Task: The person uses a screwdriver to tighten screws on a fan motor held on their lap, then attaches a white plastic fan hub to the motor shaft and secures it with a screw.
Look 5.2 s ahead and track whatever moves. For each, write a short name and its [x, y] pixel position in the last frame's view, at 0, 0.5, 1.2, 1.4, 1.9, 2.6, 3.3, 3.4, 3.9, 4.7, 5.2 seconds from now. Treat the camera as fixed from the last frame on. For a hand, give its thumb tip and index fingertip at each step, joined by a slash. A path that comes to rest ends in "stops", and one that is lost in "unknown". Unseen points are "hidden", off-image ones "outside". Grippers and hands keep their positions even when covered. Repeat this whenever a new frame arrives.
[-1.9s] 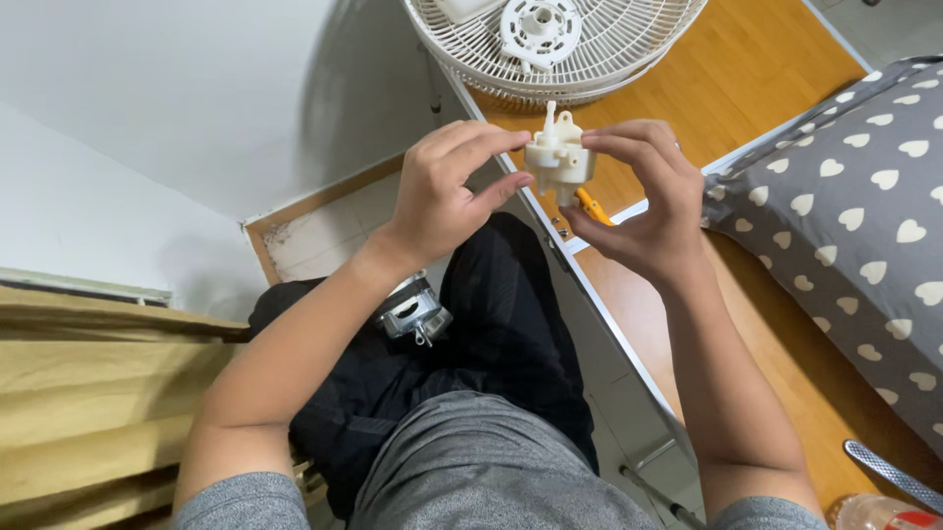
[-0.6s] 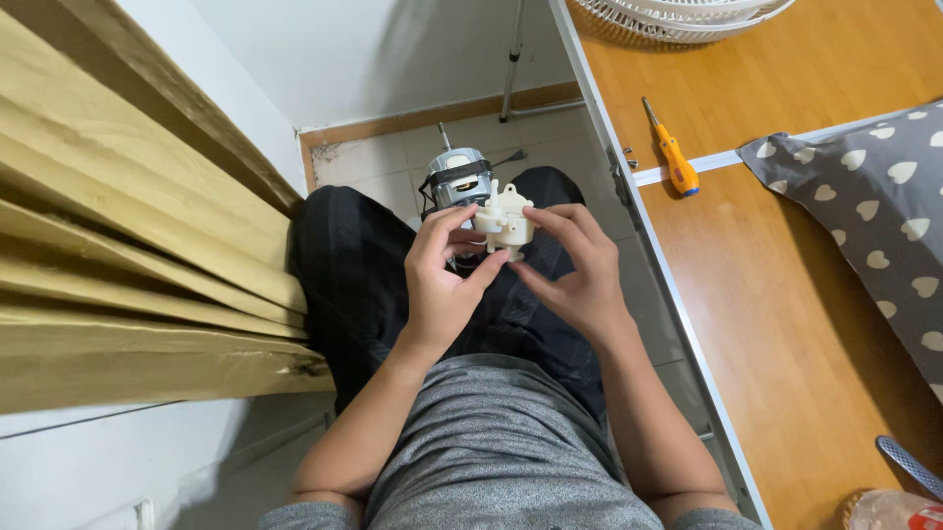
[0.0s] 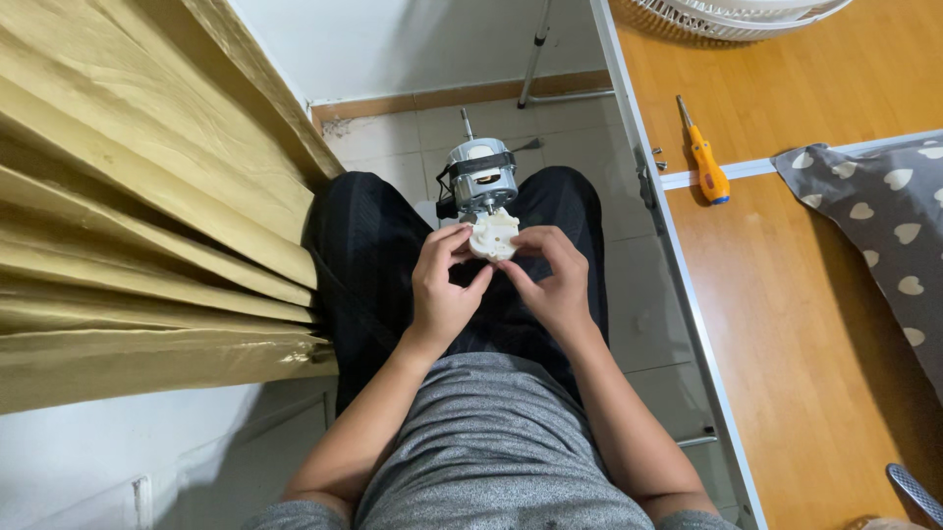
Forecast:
white plastic gearbox housing: [494, 236] [488, 233] [485, 222] [485, 220] [492, 215] [481, 216] [484, 229] [486, 230] [488, 237] [486, 228] [487, 229]
left hand: [493, 263]/[469, 229] [487, 254]/[466, 222] [480, 242]/[462, 216] [479, 240]/[461, 214] [486, 236]/[466, 209] [477, 236]/[453, 212] [479, 253]/[455, 224] [480, 252]/[454, 224] [483, 257]/[459, 230] [478, 249]/[459, 227] [475, 249]/[455, 224]
right hand: [500, 261]/[516, 239] [500, 251]/[510, 225] [505, 239]/[510, 216] [502, 238]/[507, 216] [509, 235]/[515, 212] [501, 233]/[505, 211] [502, 251]/[509, 223] [502, 252]/[509, 224] [506, 255]/[514, 228] [504, 247]/[509, 224] [517, 243]/[522, 223]

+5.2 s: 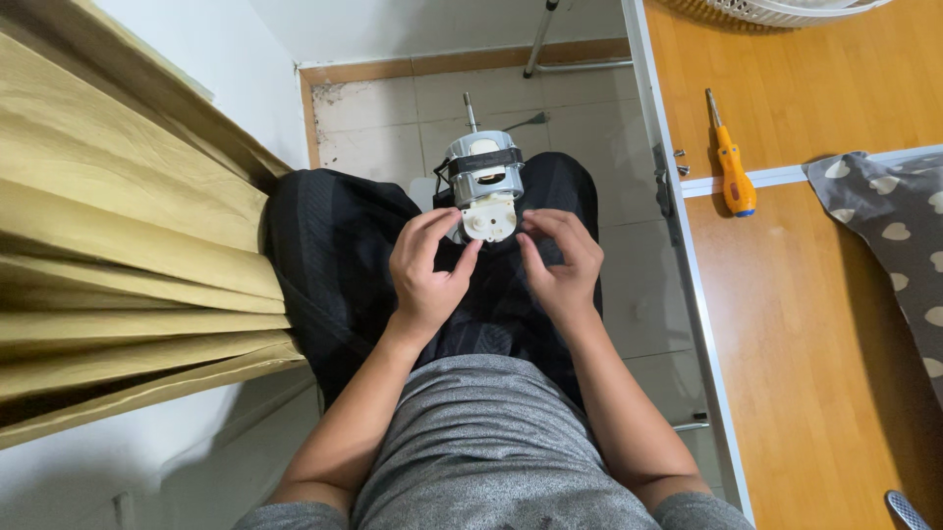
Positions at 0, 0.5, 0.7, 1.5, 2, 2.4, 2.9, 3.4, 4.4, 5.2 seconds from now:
white plastic gearbox housing: [489, 218] [491, 220] [493, 220] [498, 221] [497, 222] [497, 225] [500, 222] stops
small metal screw: [679, 153] [679, 153] [679, 153] [679, 153] [679, 153] [680, 155] [679, 144] [517, 205] [509, 191] [508, 195]
left hand: [476, 239]/[456, 213] [478, 239]/[462, 216] [479, 240]/[464, 215] [488, 244]/[469, 219] [487, 245]/[466, 221] [487, 247]/[467, 220] [492, 245]/[468, 215] [497, 243]/[471, 191] [508, 245]/[506, 203] [511, 246]/[506, 204]
right hand: [521, 233]/[527, 213] [682, 180]/[694, 168] [703, 188]/[718, 171] [700, 179]/[704, 155] [696, 165]/[695, 141] [689, 169]/[692, 139] [682, 161]/[684, 140] [517, 220]/[527, 208] [519, 202]/[530, 199] [518, 211]/[526, 205]

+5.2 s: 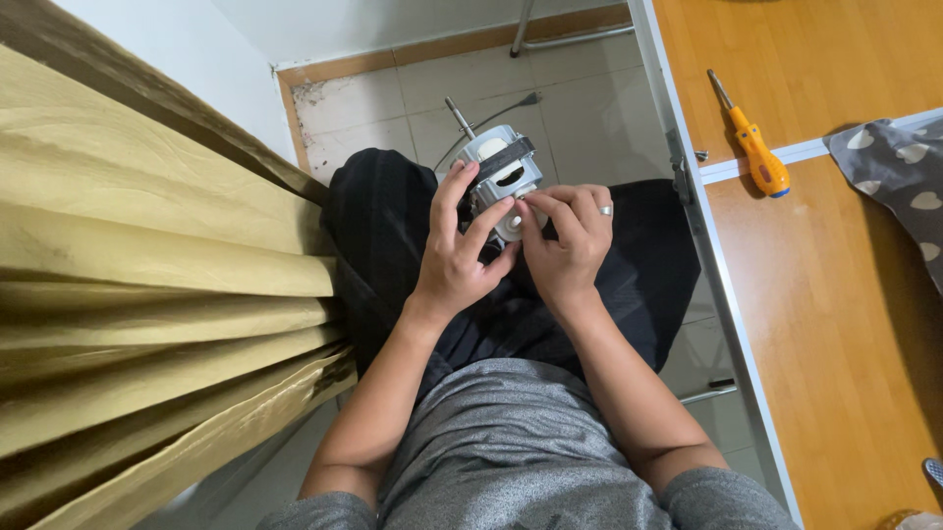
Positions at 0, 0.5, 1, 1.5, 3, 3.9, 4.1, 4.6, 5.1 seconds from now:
white plastic gearbox housing: [511, 219] [524, 218] [528, 222] [524, 220] [525, 216] [525, 214] [521, 218] [528, 228] [534, 221]
orange-handled screwdriver: [753, 140] [753, 140] [753, 140] [754, 135] [581, 271] [587, 266] [585, 260] [589, 267] [592, 268]
left hand: [517, 239]/[510, 199] [525, 241]/[512, 196] [524, 246]/[510, 199] [522, 243]/[505, 193] [523, 239]/[518, 191] [522, 239]/[515, 190] [520, 239]/[499, 182] [528, 253]/[512, 196] [534, 243]/[523, 187]
right hand: [522, 204]/[531, 198] [540, 209]/[549, 196] [755, 161]/[781, 134] [751, 168]/[772, 143] [590, 286]/[595, 267] [586, 286]/[600, 270] [585, 277]/[590, 257] [592, 285]/[591, 266] [587, 286]/[598, 264]

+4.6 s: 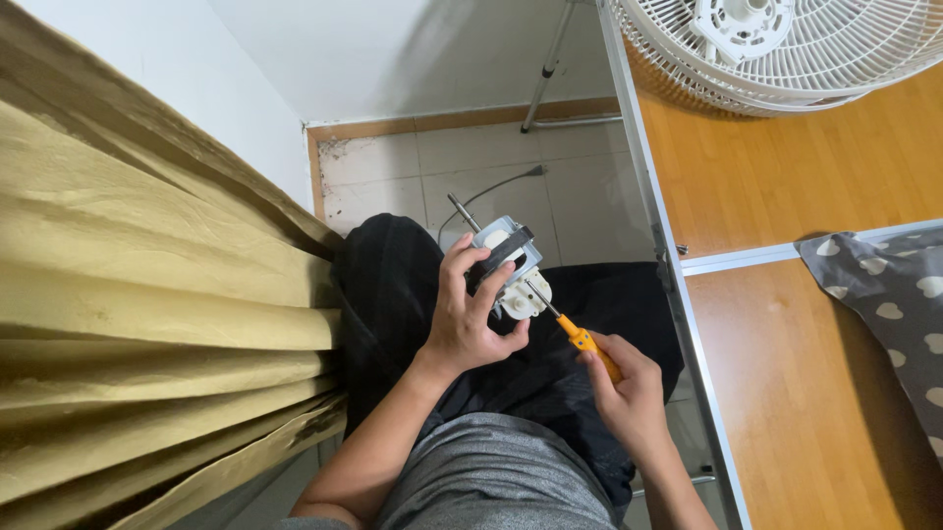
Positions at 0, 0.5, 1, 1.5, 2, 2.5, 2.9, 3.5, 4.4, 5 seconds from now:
orange-handled screwdriver: [581, 339] [583, 340] [581, 332] [574, 331] [579, 332] [577, 331] [575, 331] [578, 337] [565, 320] [562, 324]
left hand: [525, 317]/[512, 264] [531, 309]/[524, 257] [528, 302]/[521, 250] [529, 304]/[519, 253] [532, 304]/[522, 251] [528, 307]/[517, 251] [527, 308]/[517, 253] [524, 309]/[514, 254] [520, 302]/[501, 221] [525, 299]/[503, 216]
right hand: [584, 354]/[585, 335] [579, 355]/[590, 334] [577, 344]/[594, 329] [581, 343]/[577, 334] [578, 350]/[586, 333] [583, 340]/[578, 331] [583, 341]/[575, 336] [573, 348]/[584, 333] [569, 328]/[567, 320] [559, 338]/[568, 308]

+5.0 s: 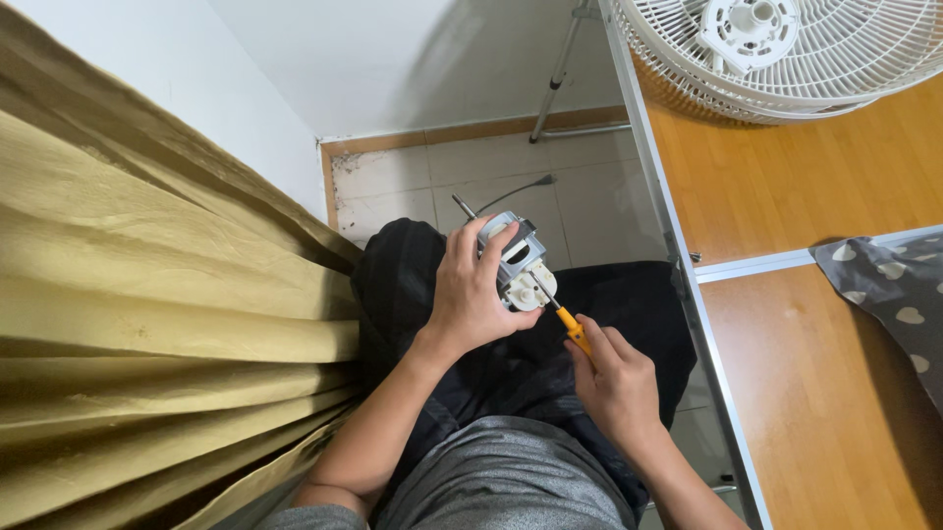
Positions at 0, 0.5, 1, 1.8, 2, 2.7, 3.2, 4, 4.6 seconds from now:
white plastic gearbox housing: [530, 287] [526, 279] [530, 284] [526, 280] [524, 287] [534, 311] [520, 306] stops
metal fan motor: [511, 246] [507, 238] [511, 242] [506, 239] [508, 244] [516, 263] [498, 280] stops
orange-handled screwdriver: [573, 328] [572, 323] [575, 323] [572, 322] [572, 327] [594, 330] [661, 315] [687, 264] [681, 268]
left hand: [535, 305]/[512, 224] [533, 297]/[510, 215] [534, 303]/[514, 220] [530, 301]/[513, 217] [528, 307]/[509, 222] [543, 284]/[539, 237] [616, 251]/[619, 239] [660, 204]/[664, 201] [658, 213]/[668, 207]
right hand: [570, 343]/[578, 313] [566, 339]/[578, 306] [572, 339]/[579, 311] [566, 332]/[574, 312] [566, 340]/[575, 317] [594, 347]/[603, 313] [661, 352]/[684, 317] [691, 308]/[716, 295] [684, 307]/[710, 296]

